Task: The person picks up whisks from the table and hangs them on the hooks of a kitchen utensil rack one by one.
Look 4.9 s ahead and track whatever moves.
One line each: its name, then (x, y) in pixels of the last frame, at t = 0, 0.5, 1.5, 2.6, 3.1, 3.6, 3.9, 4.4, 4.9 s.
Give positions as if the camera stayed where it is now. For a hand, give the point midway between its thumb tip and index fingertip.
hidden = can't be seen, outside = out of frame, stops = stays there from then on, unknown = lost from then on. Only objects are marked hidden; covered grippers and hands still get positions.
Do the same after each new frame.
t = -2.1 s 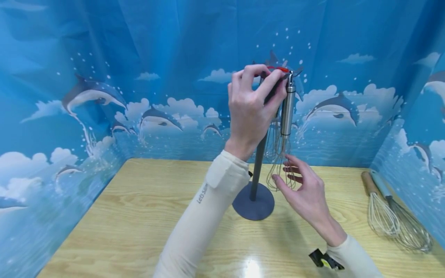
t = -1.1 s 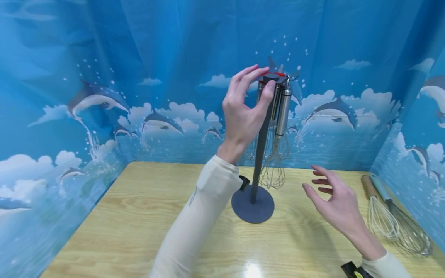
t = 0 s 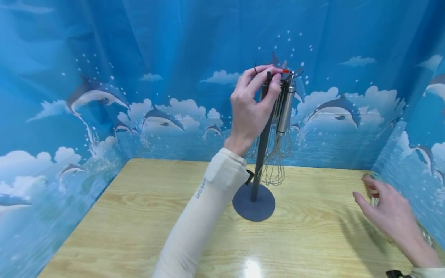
wooden-handled whisk with white wires: (371, 188) (371, 188) (370, 197) (368, 195) (368, 199) (364, 198) (364, 191) (366, 173) (366, 163)
right hand: (359, 185) (371, 203) (361, 207) (362, 203) (365, 211) (362, 201) (364, 193) (361, 180) (363, 174)

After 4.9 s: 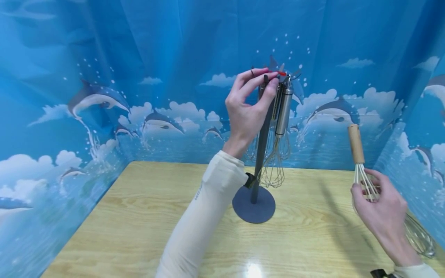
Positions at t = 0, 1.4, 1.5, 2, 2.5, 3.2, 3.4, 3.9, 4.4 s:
wooden-handled whisk with white wires: (359, 164) (361, 149) (360, 148) (351, 142) (342, 138) (331, 133) (326, 130) (318, 126) (310, 125)
left hand: (276, 79) (283, 81) (283, 81) (285, 80) (285, 79) (268, 74) (272, 75) (275, 77) (274, 78)
right hand: (362, 175) (363, 164) (362, 163) (353, 159) (345, 157) (335, 151) (330, 149) (323, 144) (315, 143)

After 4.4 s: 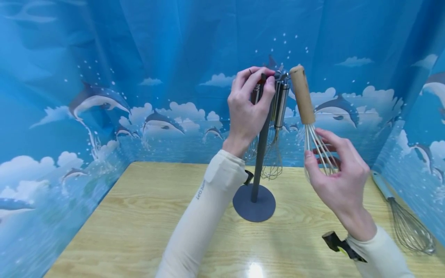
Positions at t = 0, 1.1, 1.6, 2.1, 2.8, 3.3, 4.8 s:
wooden-handled whisk with white wires: (309, 124) (302, 125) (294, 125) (295, 123) (286, 109) stops
right hand: (313, 141) (305, 143) (293, 143) (297, 146) (325, 165) (348, 171) (392, 214)

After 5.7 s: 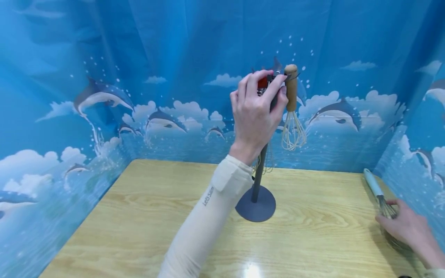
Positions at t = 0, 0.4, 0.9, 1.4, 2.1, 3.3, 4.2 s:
mint-handled wire whisk: (382, 201) (380, 182) (377, 168) (374, 159) (352, 143) (330, 135) (319, 135)
right hand: (386, 211) (382, 192) (372, 184) (369, 177) (356, 167) (333, 160) (322, 159)

